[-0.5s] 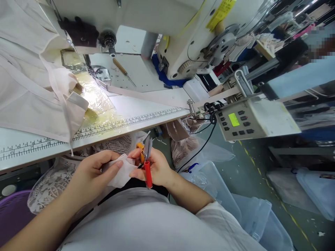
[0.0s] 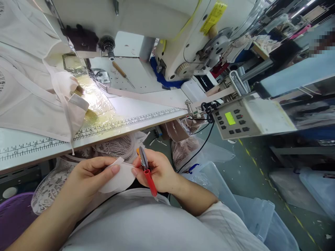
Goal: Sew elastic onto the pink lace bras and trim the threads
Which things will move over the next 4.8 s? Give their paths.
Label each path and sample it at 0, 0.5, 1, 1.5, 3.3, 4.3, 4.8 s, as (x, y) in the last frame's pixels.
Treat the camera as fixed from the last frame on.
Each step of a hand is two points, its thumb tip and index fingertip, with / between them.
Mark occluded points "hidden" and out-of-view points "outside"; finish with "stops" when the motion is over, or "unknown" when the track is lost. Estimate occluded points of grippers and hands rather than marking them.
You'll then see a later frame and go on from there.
red and orange scissors: (146, 169) (145, 157) (152, 169) (151, 167) (247, 118) (141, 165) (128, 146)
pink lace bra: (86, 167) (87, 170) (87, 167) (88, 167) (62, 171) (98, 176) (82, 180)
left hand: (120, 165)/(120, 164) (129, 168)/(128, 171) (132, 162)/(127, 172) (132, 161)/(123, 172) (85, 195)/(96, 181) unknown
right hand: (128, 174)/(140, 170) (142, 182)/(144, 171) (154, 199)/(163, 176) (153, 191)/(164, 173) (203, 117)/(209, 121) (139, 170)/(144, 165) (140, 148)/(141, 149)

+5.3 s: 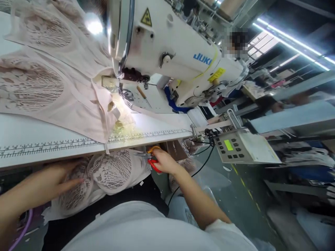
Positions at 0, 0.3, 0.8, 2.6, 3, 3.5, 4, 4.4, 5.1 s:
red and orange scissors: (150, 158) (147, 158) (143, 161) (157, 185) (160, 187) (144, 163) (136, 160) (136, 159) (148, 166)
pink lace bra: (102, 178) (104, 178) (113, 181) hidden (67, 182) stops
pink lace bra: (47, 91) (47, 91) (47, 91) (100, 193) (108, 195) (93, 203) (85, 206) (103, 202) (120, 184)
left hand: (91, 177)/(91, 163) (104, 165)/(105, 163) (117, 171)/(117, 170) unknown
right hand: (152, 163)/(152, 160) (144, 158)/(144, 155) (143, 165)/(145, 162) (144, 193)/(151, 186) (144, 202)/(148, 192) (143, 178)/(154, 166) (139, 180)/(149, 158) (130, 178)/(131, 173) (135, 173)/(144, 171)

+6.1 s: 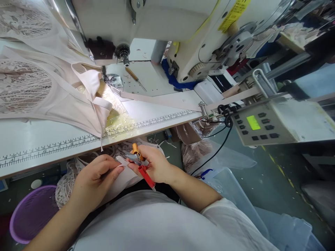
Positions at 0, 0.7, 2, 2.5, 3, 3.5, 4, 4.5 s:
red and orange scissors: (140, 163) (138, 163) (160, 162) (140, 177) (139, 160) (143, 163) (145, 159) (153, 177)
pink lace bra: (113, 185) (111, 185) (108, 185) (110, 193) (110, 188) (108, 185) (111, 191) (99, 188)
left hand: (120, 167)/(122, 171) (117, 167)/(120, 174) (100, 175)/(105, 181) (130, 183)/(134, 179) (120, 174)/(120, 180) (121, 170)/(116, 177) (126, 174)/(123, 181) (128, 169)/(123, 178)
right hand: (124, 171)/(135, 165) (120, 173)/(131, 164) (142, 171)/(149, 166) (133, 185)/(144, 177) (122, 186)/(131, 172) (126, 194)/(134, 175) (133, 191)/(139, 175) (153, 205)/(162, 184)

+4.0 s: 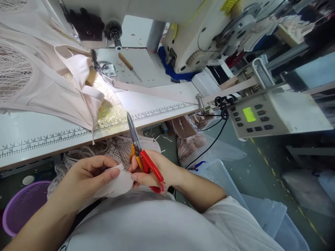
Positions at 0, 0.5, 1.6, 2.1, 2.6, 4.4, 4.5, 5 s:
red and orange scissors: (140, 152) (148, 170) (145, 167) (195, 153) (274, 129) (147, 191) (144, 187) (127, 157)
pink lace bra: (105, 185) (99, 181) (97, 179) (101, 169) (110, 171) (99, 154) stops
pink lace bra: (29, 82) (29, 82) (29, 82) (29, 82) (29, 82) (106, 190) (107, 191) (93, 193)
left hand: (120, 168)/(116, 175) (123, 162)/(117, 171) (124, 161)/(122, 170) unknown
right hand: (127, 184)/(134, 168) (148, 197)/(158, 176) (127, 180)/(138, 169) (146, 169)/(159, 162) (222, 121)/(221, 128) (128, 215)/(137, 200) (131, 213)/(137, 197) (128, 180)/(139, 154)

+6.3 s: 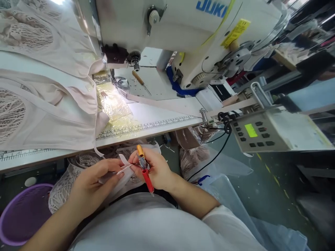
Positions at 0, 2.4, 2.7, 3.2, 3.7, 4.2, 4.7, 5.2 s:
red and orange scissors: (144, 166) (141, 175) (149, 169) (142, 170) (146, 166) (142, 165) (142, 155) (142, 153)
pink lace bra: (97, 185) (115, 188) (115, 187) (112, 186) (116, 180) (113, 186) (117, 189) (115, 189)
left hand: (120, 173)/(122, 174) (117, 196)/(118, 184) (125, 173)/(122, 178) (124, 174)/(124, 180) (117, 170)/(112, 175) (118, 174)/(110, 184) (125, 172)/(115, 183) (127, 173)/(121, 183)
right hand: (130, 169)/(135, 165) (134, 182)/(147, 174) (135, 174)/(146, 170) (124, 184)/(136, 171) (132, 181)/(140, 169) (126, 184)/(137, 172) (128, 177)/(136, 166) (130, 175)/(140, 167)

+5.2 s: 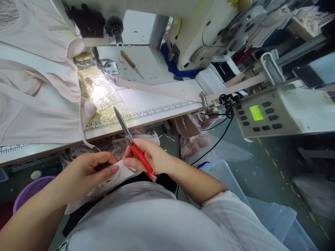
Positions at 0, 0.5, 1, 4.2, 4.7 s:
red and orange scissors: (132, 144) (144, 169) (143, 168) (94, 116) (154, 140)
pink lace bra: (105, 183) (100, 184) (99, 184) (95, 180) (95, 180)
pink lace bra: (29, 112) (29, 112) (29, 112) outside (33, 159)
left hand: (118, 166)/(113, 175) (117, 168)/(107, 176) (117, 165)/(108, 172) outside unknown
right hand: (119, 168)/(132, 159) (143, 195)/(155, 173) (141, 195)/(154, 172) (73, 145)/(91, 133) (125, 157)/(139, 153)

